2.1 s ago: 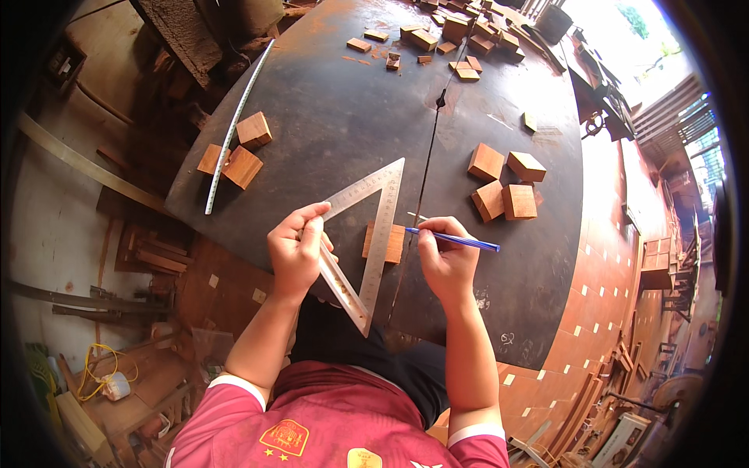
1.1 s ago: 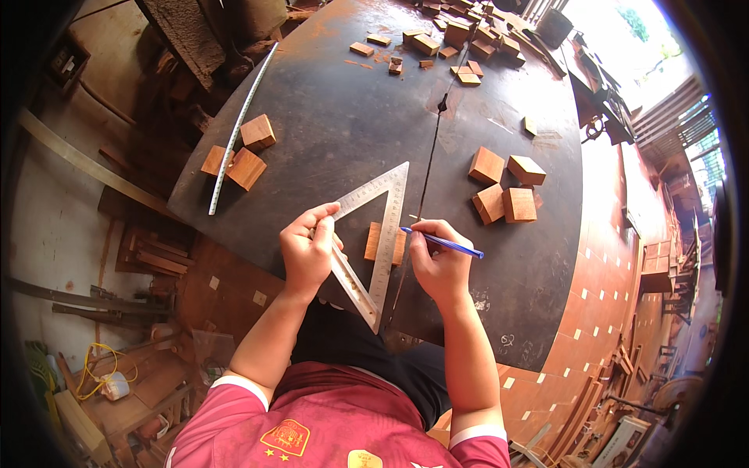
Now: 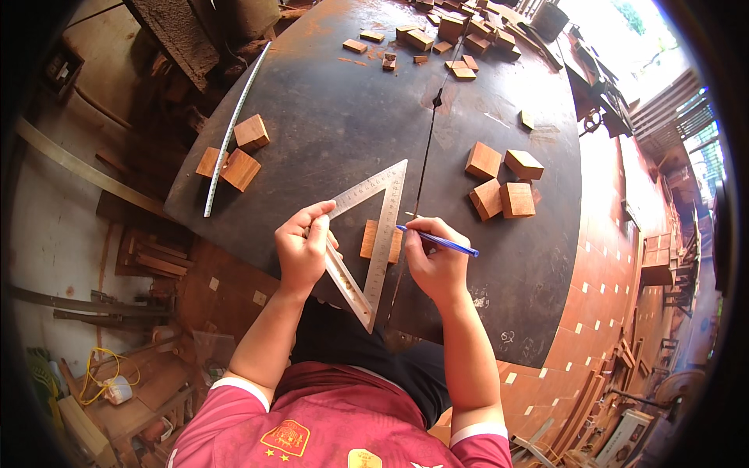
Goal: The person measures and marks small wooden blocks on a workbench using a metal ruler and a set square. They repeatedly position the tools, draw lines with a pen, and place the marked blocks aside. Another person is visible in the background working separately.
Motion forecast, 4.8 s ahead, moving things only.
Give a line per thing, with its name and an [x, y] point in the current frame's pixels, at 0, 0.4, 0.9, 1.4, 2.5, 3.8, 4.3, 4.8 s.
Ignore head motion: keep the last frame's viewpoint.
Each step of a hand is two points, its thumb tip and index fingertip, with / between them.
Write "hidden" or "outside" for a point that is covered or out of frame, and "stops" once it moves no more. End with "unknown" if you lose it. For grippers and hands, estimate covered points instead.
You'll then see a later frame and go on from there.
metal set square: [389, 215] [389, 215] [388, 216] [312, 210] [321, 210] stops
blue pen: [439, 241] [438, 240] [432, 253] [431, 237] [455, 242] [454, 240] [460, 242] [469, 246]
small wooden block: [382, 241] [382, 241] [382, 241] [382, 241] [401, 252] [214, 169] [247, 162] [237, 166]
left hand: [321, 215]/[334, 206] [322, 215]/[334, 206] [322, 217]/[332, 207] [255, 199]/[259, 182] [402, 295]/[384, 228] [223, 194]/[198, 173] [286, 202]/[253, 157] [428, 239]/[434, 247]
right hand: [410, 231]/[409, 228] [410, 229]/[408, 227] [407, 264]/[401, 266] [399, 247]/[415, 218] [427, 251]/[426, 227] [424, 230]/[422, 232] [438, 243]/[429, 231] [448, 265]/[439, 230]

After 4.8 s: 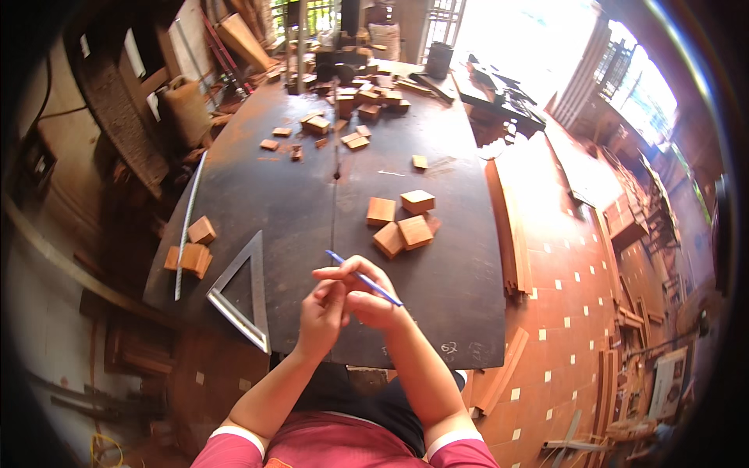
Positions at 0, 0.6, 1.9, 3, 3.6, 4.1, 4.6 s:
blue pen: [365, 278] [341, 279] [344, 284] hidden [498, 432] [464, 270] [438, 242]
left hand: [340, 284]/[350, 290] [308, 272]/[315, 262] [240, 311]/[268, 271] [274, 388]/[276, 384] [241, 375]/[239, 372] [217, 349]/[230, 354] [221, 321]/[243, 348]
right hand: [350, 296]/[339, 273] [313, 292]/[313, 272] [312, 290]/[328, 267] [444, 409]/[437, 406] [500, 406]/[500, 404] [433, 263]/[464, 246] [410, 240]/[435, 219]

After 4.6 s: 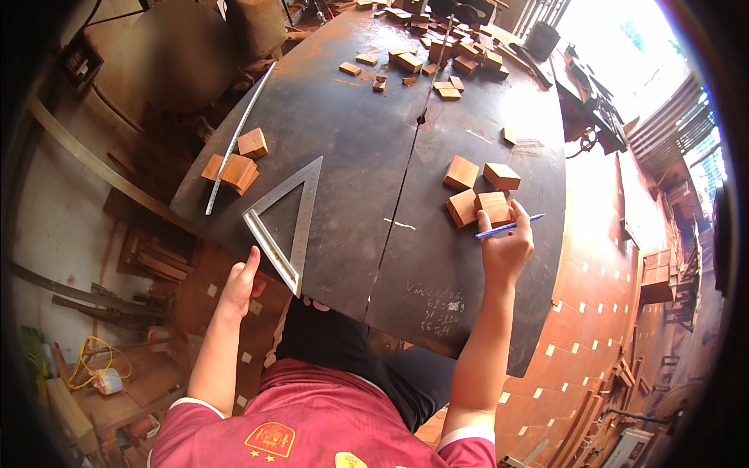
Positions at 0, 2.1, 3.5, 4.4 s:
blue pen: [509, 227] [413, 250] [412, 250] [456, 248]
small wooden block: [493, 208] [379, 245] stops
long metal ruler: [235, 136] [348, 167] [366, 156] [359, 158]
left hand: [251, 245]/[267, 277] [333, 259]/[334, 261] [353, 249]/[354, 248] [354, 250]/[356, 250]
right hand: [482, 214]/[513, 201] [391, 269]/[396, 230] [391, 270]/[393, 235] [452, 228]/[431, 216]

